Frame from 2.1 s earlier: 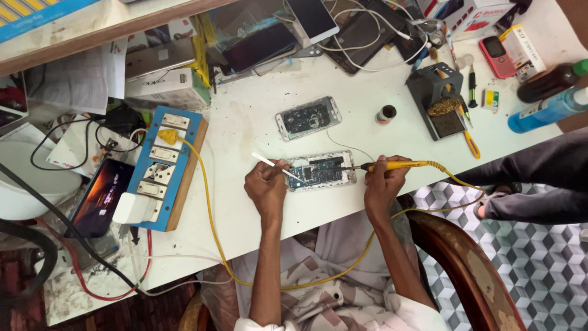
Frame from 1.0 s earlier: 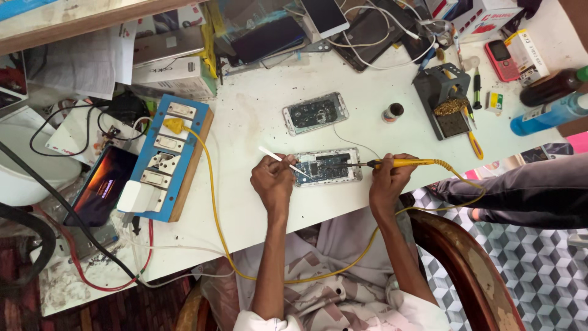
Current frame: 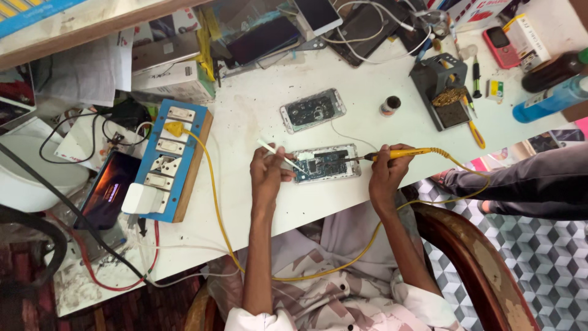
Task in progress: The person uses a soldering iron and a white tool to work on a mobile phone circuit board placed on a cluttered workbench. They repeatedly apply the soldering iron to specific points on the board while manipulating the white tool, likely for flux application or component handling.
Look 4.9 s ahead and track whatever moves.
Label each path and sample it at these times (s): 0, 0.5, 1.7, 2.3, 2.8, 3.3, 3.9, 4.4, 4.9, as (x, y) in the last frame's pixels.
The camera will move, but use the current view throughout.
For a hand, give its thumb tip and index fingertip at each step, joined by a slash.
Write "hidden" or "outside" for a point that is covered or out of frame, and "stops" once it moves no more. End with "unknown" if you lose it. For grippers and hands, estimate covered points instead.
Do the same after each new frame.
yellow soldering iron: (392, 154) (392, 155) (395, 155) (393, 157) (391, 168) (392, 168) (389, 163) (395, 160) (394, 158)
right hand: (385, 144)/(391, 146) (386, 143)/(391, 147) (390, 145)/(394, 147) (388, 146)/(393, 148) (387, 158)/(399, 158) (390, 159)/(403, 157) (382, 153)/(393, 153) (391, 148)/(400, 151) (392, 146)/(398, 149)

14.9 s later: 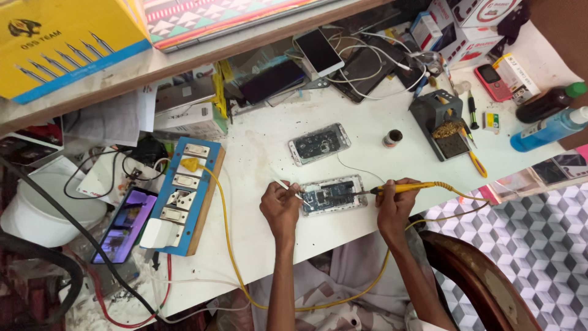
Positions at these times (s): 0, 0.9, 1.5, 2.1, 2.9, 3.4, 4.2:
right hand: (390, 179)/(396, 183) (384, 177)/(388, 179) (389, 178)/(392, 178) (385, 185)/(393, 185) (395, 182)/(405, 183) (401, 184)/(410, 186) (390, 178)/(397, 177)

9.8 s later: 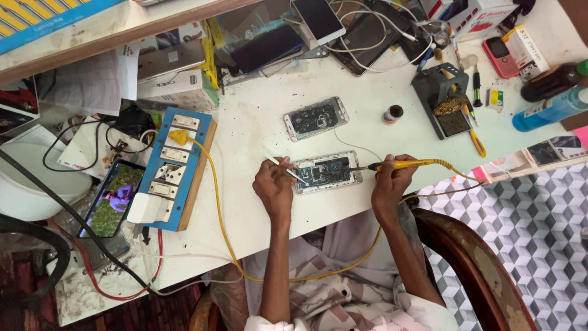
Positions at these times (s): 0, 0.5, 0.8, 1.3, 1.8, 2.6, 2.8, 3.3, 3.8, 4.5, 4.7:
yellow soldering iron: (394, 165) (394, 166) (393, 168) (393, 170) (394, 169) (420, 170) (488, 147) (467, 97) (441, 92) (441, 83) (432, 86)
left hand: (284, 162)/(286, 164) (290, 165)/(284, 163) (287, 166)/(283, 161) (288, 165)/(283, 163) (290, 166)/(284, 165) stops
right hand: (391, 154)/(396, 157) (390, 155)/(396, 157) (389, 157)/(397, 159) (391, 160)/(397, 161) (391, 158)/(395, 163) (422, 157)/(429, 159) (494, 134)/(503, 136) (461, 84)/(472, 84) (431, 86)/(440, 84) (429, 79)/(441, 76) (421, 79)/(433, 79)

